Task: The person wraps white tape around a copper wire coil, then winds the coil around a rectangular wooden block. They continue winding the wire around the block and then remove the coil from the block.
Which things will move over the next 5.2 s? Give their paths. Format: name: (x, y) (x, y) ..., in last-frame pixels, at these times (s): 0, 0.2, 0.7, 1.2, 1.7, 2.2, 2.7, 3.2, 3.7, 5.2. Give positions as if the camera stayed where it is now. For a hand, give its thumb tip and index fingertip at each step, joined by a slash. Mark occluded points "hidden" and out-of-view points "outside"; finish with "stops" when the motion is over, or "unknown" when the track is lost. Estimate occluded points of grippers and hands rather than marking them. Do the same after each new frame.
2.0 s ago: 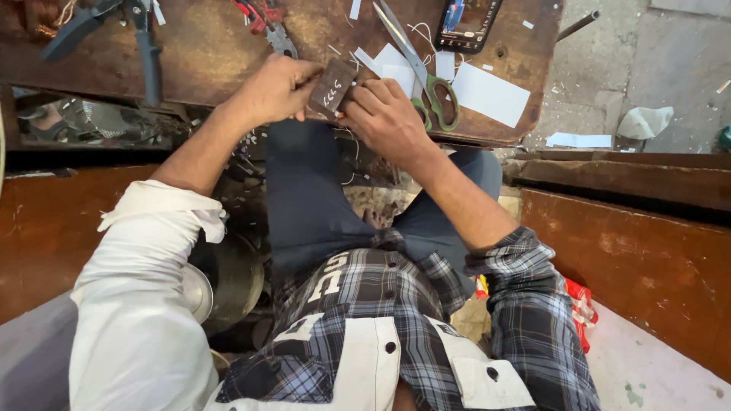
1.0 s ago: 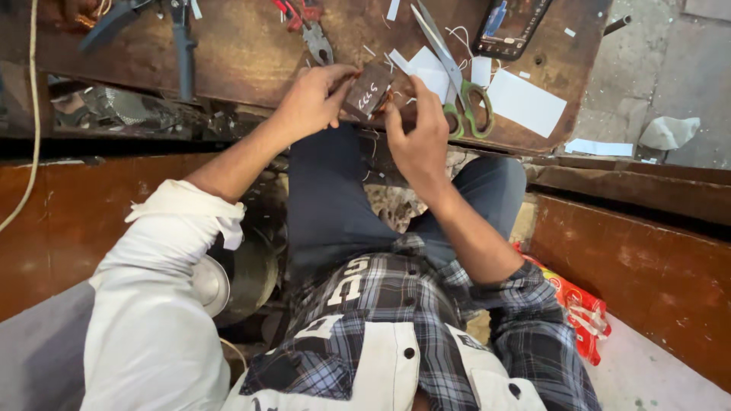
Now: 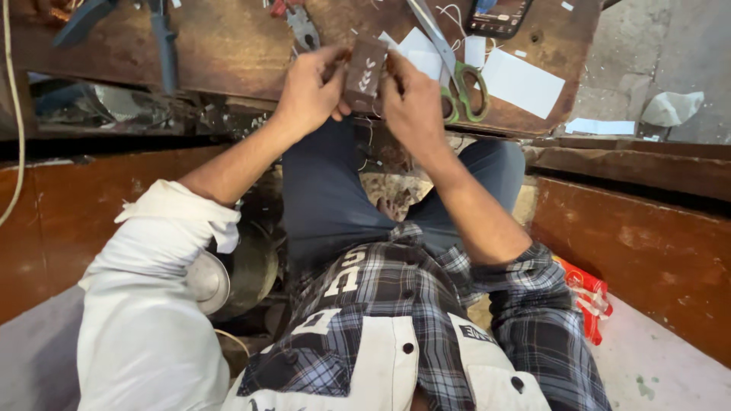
brown block with copper coils: (365, 72) (367, 75) (364, 76) (366, 76) (372, 72) (380, 80) (374, 73) (373, 84) stops
left hand: (344, 67)/(354, 55) (346, 67)/(356, 49) (343, 73)/(350, 63) (345, 74)/(358, 61) (354, 73)/(319, 81) (349, 70)/(322, 80) (356, 68)/(358, 65) (349, 73)/(357, 59) (355, 70)/(360, 61) (352, 85)/(356, 102)
right hand: (392, 74)/(387, 46) (388, 76)/(378, 50) (386, 81)/(387, 54) (384, 76)/(388, 45) (390, 79)/(401, 93) (400, 82)/(405, 89) (392, 78)/(390, 73) (393, 85)/(392, 76) (391, 84)/(390, 76) (389, 92)/(386, 116)

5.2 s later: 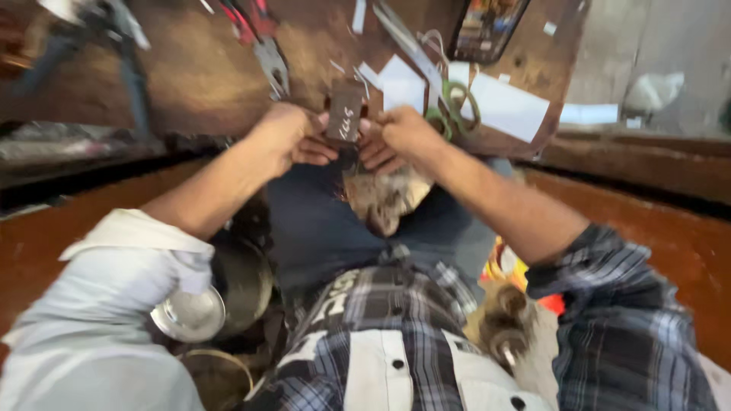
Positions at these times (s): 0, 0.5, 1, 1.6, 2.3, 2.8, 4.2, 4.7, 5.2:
brown block with copper coils: (345, 115) (340, 117) (361, 131) (357, 183) (334, 189) (292, 158) (338, 112) (323, 123) (324, 127)
brown tape ring: hidden hidden hidden hidden (345, 156) (333, 104) (336, 70) stops
small white strip: (370, 75) (370, 75) (370, 75) (370, 75) (370, 75) (370, 75) (318, 119) (315, 123) (322, 130)
left hand: (328, 120)/(334, 135) (359, 140)/(316, 108) (315, 132)/(354, 113) (311, 169)/(348, 143) (296, 164)/(328, 150) (282, 163)/(282, 167) (326, 143)/(324, 123) (329, 141)/(327, 121) (333, 140)/(332, 117)
right hand: (365, 125)/(364, 146) (370, 155)/(366, 142) (341, 196)/(430, 124) (342, 218)/(413, 140) (330, 233)/(377, 150) (329, 122)/(345, 65) (330, 132)/(320, 127) (329, 142)/(310, 116) (325, 151)/(305, 115)

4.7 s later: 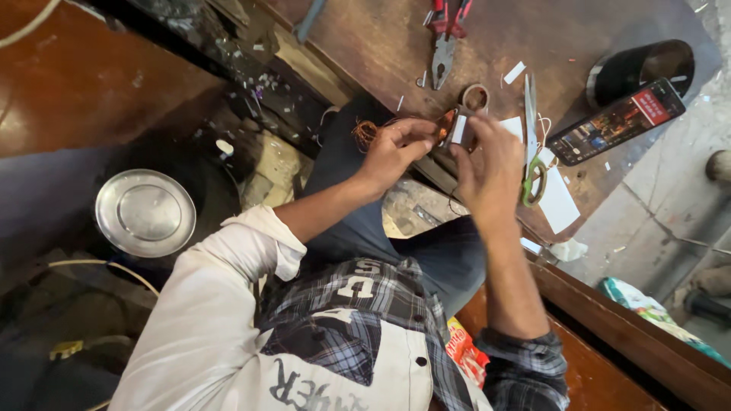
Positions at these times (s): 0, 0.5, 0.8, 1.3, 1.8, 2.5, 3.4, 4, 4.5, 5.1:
brown block with copper coils: (456, 131) (451, 134) (453, 133) (450, 132) (453, 132) (483, 133) stops
small white strip: (459, 129) (453, 136) (453, 134) (448, 134) (452, 132) (478, 129) stops
small white strip: (514, 72) (514, 72) (514, 72) (514, 72) (514, 72) (514, 72) (533, 114) (492, 137) stops
left hand: (429, 143)/(434, 127) (435, 146)/(443, 128) (439, 145)/(447, 127) (439, 146)/(448, 127) (440, 146)/(448, 130) (381, 180)/(387, 165) (385, 197)/(389, 187) (388, 197)/(392, 187) stops
right hand: (458, 151)/(474, 124) (447, 154)/(465, 120) (450, 152)/(464, 110) (447, 153)/(463, 96) (453, 148)/(454, 134) (514, 131)/(523, 122) (528, 128)/(534, 124) (479, 151)/(490, 145) (469, 154)/(480, 147) (467, 157)/(478, 143)

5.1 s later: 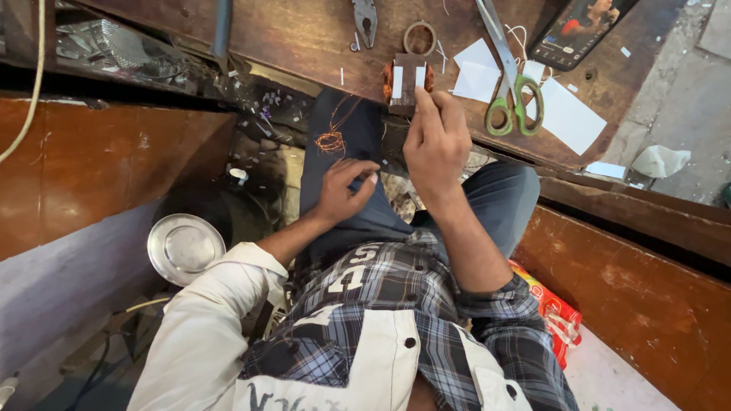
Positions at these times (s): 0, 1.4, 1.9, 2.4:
white string: (517, 40) (533, 52) (514, 133) (496, 207)
left hand: (374, 177)/(375, 166) (369, 172)/(371, 162) (519, 129)/(555, 145) (524, 106)/(538, 131)
right hand: (421, 109)/(422, 89) (555, 17)/(562, 11) (642, 149)/(631, 163) (487, 252)/(486, 249)

